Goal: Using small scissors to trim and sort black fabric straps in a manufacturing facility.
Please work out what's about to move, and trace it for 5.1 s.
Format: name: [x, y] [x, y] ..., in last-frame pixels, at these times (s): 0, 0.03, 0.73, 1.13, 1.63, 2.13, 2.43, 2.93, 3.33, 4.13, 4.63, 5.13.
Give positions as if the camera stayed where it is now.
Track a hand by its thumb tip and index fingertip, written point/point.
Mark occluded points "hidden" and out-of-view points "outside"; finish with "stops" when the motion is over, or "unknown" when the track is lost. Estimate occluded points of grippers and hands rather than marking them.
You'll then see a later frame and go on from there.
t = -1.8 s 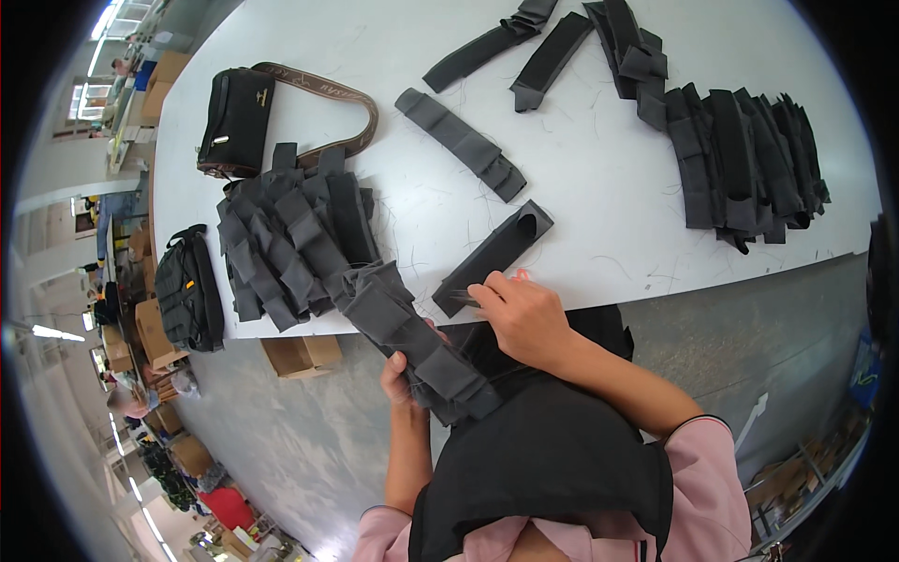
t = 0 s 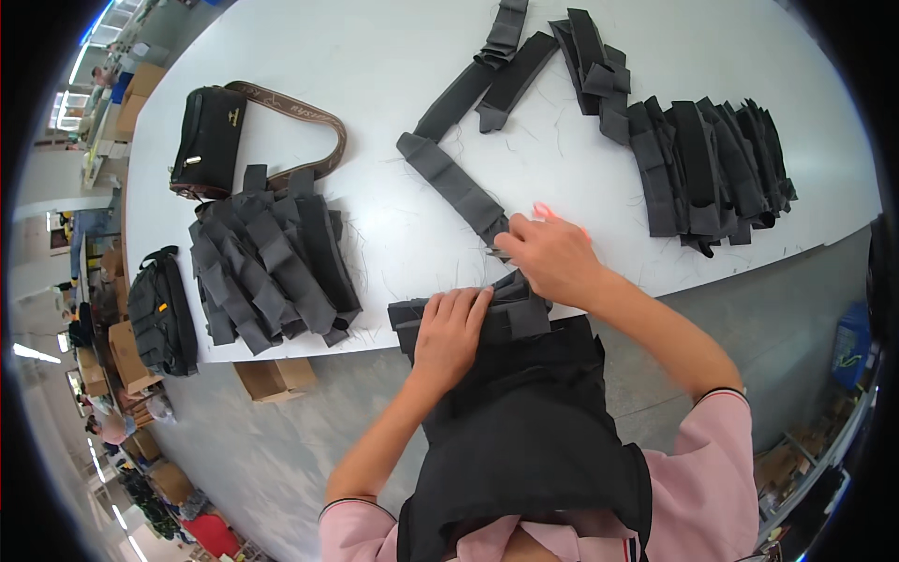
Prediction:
small scissors with orange cord: [500, 253] [502, 254] [499, 272] [522, 221] [515, 264] [479, 321] [469, 321] [442, 268] [494, 274] [729, 319] [686, 343] [636, 290]
bundle of dark fabric straps: [471, 318] [473, 318] [474, 327] [472, 321] [404, 295] [415, 310] [420, 316] [407, 323] [388, 353] [700, 177] [711, 145] [713, 150]
black fabric strap: [454, 188] [454, 188] [454, 188] [454, 188] [467, 247] [435, 306] [427, 317] [407, 324] hidden hidden hidden hidden
black fabric strap: [454, 101] [454, 101] [454, 101] [454, 101] [454, 101] [454, 101] [454, 101] [454, 101] [454, 101] [454, 101] [454, 101] [446, 215]
left hand: [475, 322]/[487, 288] [474, 322]/[486, 290] [477, 329]/[489, 300] [471, 327]/[490, 298] [413, 301]/[415, 275] [414, 329]/[429, 296] [428, 328]/[434, 297] [420, 334]/[419, 306] [404, 373]/[401, 334] [681, 200]/[701, 117] [698, 180]/[740, 177] [488, 216]/[462, 168]
right hand: [522, 249]/[513, 235] [523, 253]/[514, 243] [516, 273]/[513, 270] [519, 240]/[520, 220] [498, 288]/[497, 272] [469, 348]/[457, 325] [460, 352]/[453, 334] [466, 272]/[452, 263] [495, 288]/[496, 268] [721, 302]/[708, 295] [682, 327]/[668, 324] [618, 284]/[605, 285]

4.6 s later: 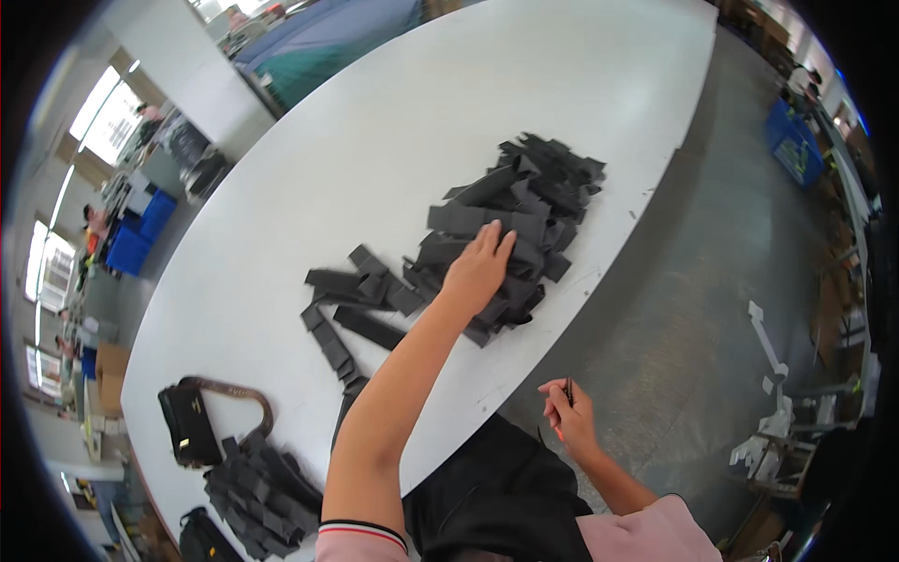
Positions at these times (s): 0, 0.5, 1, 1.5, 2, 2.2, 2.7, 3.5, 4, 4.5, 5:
small scissors with orange cord: [569, 392] [484, 395] [382, 407] [372, 461] [358, 478] [364, 482] [368, 455] [369, 455] [360, 452] [353, 455] [373, 344]
black fabric strap: [348, 400] [350, 420] [401, 473] [359, 503] [354, 509] [348, 519] [329, 509] [316, 483] [308, 489] [279, 504] hidden
black fabric strap: [330, 344] [330, 344] [359, 423] [323, 457] [323, 457] [323, 457] [323, 457] [328, 493] [323, 500] [294, 516] hidden
black fabric strap: [340, 284] [340, 284] [340, 284] [340, 284] [340, 284] [340, 284] [340, 284] [340, 284] [340, 284] [340, 284] [369, 392]
stack of dark fabric straps: hidden hidden hidden hidden hidden hidden hidden [348, 493] [344, 499] [319, 516] [356, 465]
left hand: [485, 271]/[511, 234] [377, 406]/[340, 385] [401, 481]/[397, 458] [347, 491]/[355, 482] [346, 503]/[350, 493] [341, 509]/[343, 501] [328, 493]/[330, 479] [346, 477]/[358, 472] [343, 485]/[352, 478] [323, 509]/[319, 488] [351, 455]/[354, 446]
right hand: [552, 386]/[541, 392] [466, 402]/[460, 408] [377, 408]/[374, 400] [381, 466]/[371, 453] [374, 480]/[368, 476] [375, 478]/[367, 474] [373, 462]/[365, 449] [380, 464]/[364, 451] [372, 455]/[363, 449] [364, 457]/[350, 449] [372, 360]/[371, 344]

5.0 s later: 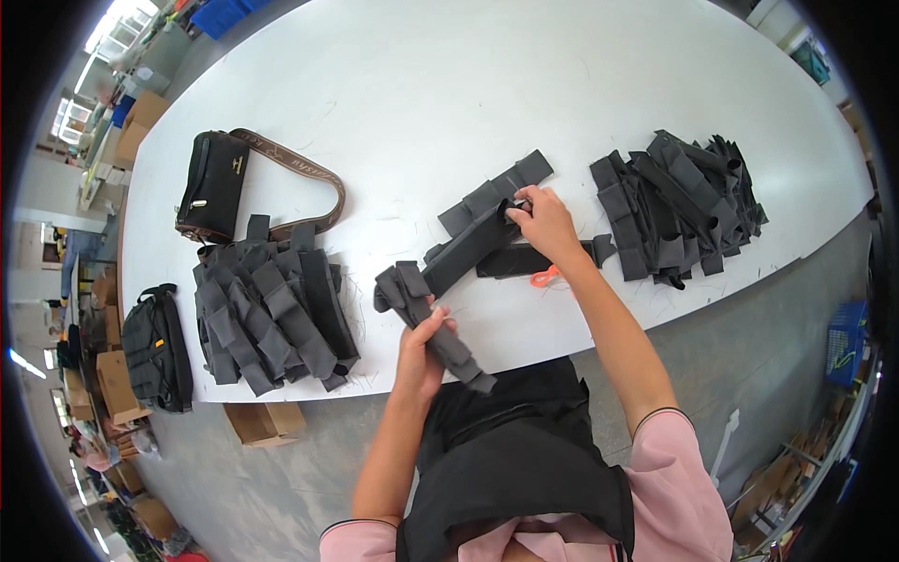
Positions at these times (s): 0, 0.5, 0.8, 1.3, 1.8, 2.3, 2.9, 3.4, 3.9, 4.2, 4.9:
small scissors with orange cord: [520, 205] [528, 275] [490, 373] [503, 346] [518, 312] [441, 364] [413, 377] [510, 350] [456, 286] [444, 298] [432, 322]
black fabric strap: [471, 249] [433, 261] [410, 335] [420, 354] [461, 368] [400, 409] hidden hidden hidden hidden hidden
black fabric strap: [494, 191] [517, 228] [494, 322] [506, 329] [409, 344] [409, 344] [409, 344] [437, 331] [433, 377] [418, 381] [390, 386]
black fabric strap: [519, 220] [519, 220] [519, 220] [519, 220] [519, 220] [519, 220] [519, 220] [519, 220] [442, 262] [431, 270] [400, 296]
stack of dark fabric straps: [428, 323] [419, 314] [423, 363] [365, 384] [458, 371] [392, 411] [375, 428] [412, 353] [412, 367] [408, 380] [373, 387]
left hand: [437, 311]/[434, 300] [413, 296]/[414, 282] [383, 332]/[405, 310] [373, 374]/[366, 359] [467, 405]/[465, 359] [386, 426]/[390, 386] [367, 445]/[371, 393] [432, 360]/[415, 330] [416, 394]/[425, 357] [410, 393]/[421, 366] [385, 398]/[368, 376]
right hand: [509, 220]/[516, 204] [510, 299]/[516, 288] [486, 367]/[493, 366] [512, 355]/[512, 363] [500, 318]/[485, 327] [452, 368]/[446, 352] [430, 382]/[424, 374] [500, 363]/[503, 347] [443, 294]/[437, 290] [437, 300]/[432, 285] [426, 327]/[413, 313]

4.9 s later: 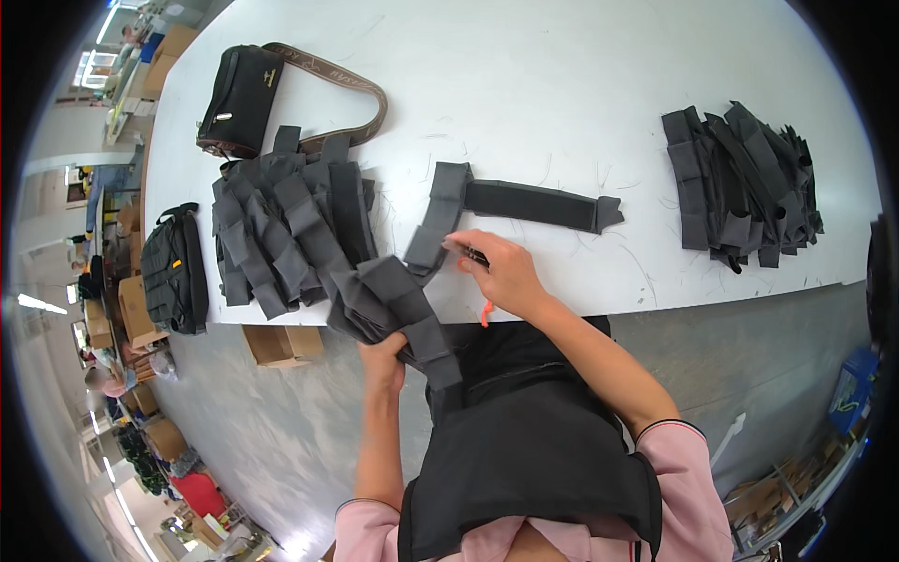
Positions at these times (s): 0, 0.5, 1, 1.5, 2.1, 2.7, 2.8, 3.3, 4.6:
small scissors with orange cord: [471, 253] [475, 233] [519, 271] [446, 283] [519, 234] [499, 266] [498, 272] [536, 237] [465, 259]
black fabric strap: [541, 207] [541, 207] [541, 207] [541, 207] [541, 207] [541, 207] [541, 207] [541, 207] [476, 287]
black fabric strap: [414, 320] [395, 313] [437, 310] [421, 322] hidden hidden hidden hidden hidden
black fabric strap: [438, 219] [465, 231] [494, 230] [494, 230] [486, 236] hidden hidden hidden hidden
stack of dark fabric straps: [396, 318] [378, 307] [418, 303] [403, 316] [462, 229] [471, 273] [477, 282] [433, 267] [378, 285]
left hand: [407, 332]/[391, 305] [389, 330]/[383, 293] [424, 324]/[419, 290] [409, 339]/[400, 299] [453, 238]/[443, 204] [473, 290]/[478, 271] [468, 294]/[481, 278] [457, 264]/[454, 247] [399, 288]/[383, 249]
right hand: [464, 258]/[451, 240] [483, 246]/[482, 233] [523, 286]/[521, 265] [466, 293]/[464, 283] [508, 242]/[521, 216] [494, 278]/[488, 276] [498, 292]/[491, 293] [525, 242]/[517, 243] [468, 274]/[485, 248]

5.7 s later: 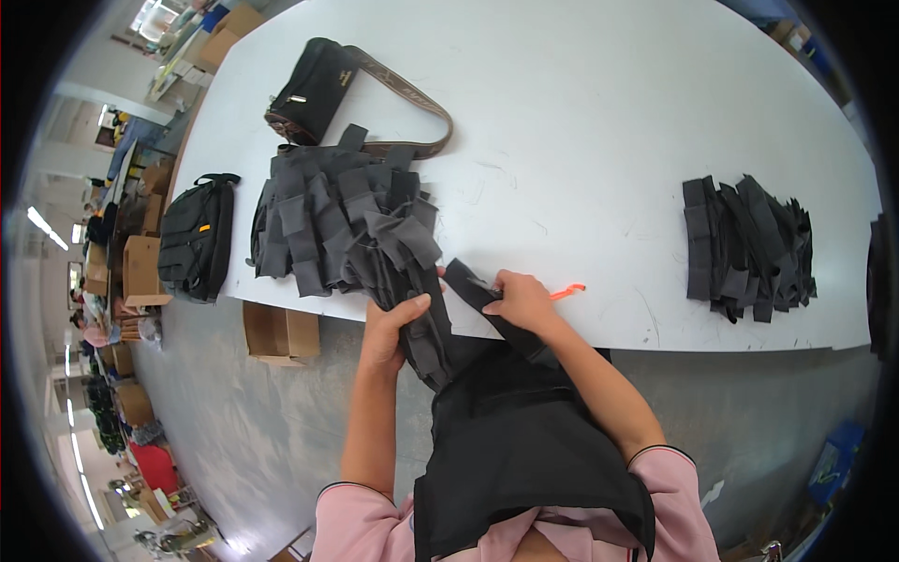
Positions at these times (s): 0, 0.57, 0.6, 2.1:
small scissors with orange cord: [489, 289] [516, 361] [518, 361] [701, 289]
black fabric strap: [494, 306] [481, 332] [482, 333] hidden
stack of dark fabric straps: [407, 292] [469, 321] [470, 322] [665, 243]
left hand: [424, 301]/[422, 265] [457, 308]/[490, 302] [462, 310]/[496, 303] [607, 251]/[646, 236]
right hand: [490, 306]/[502, 286] [512, 354]/[496, 350] [514, 356]/[499, 351] [700, 289]/[701, 278]

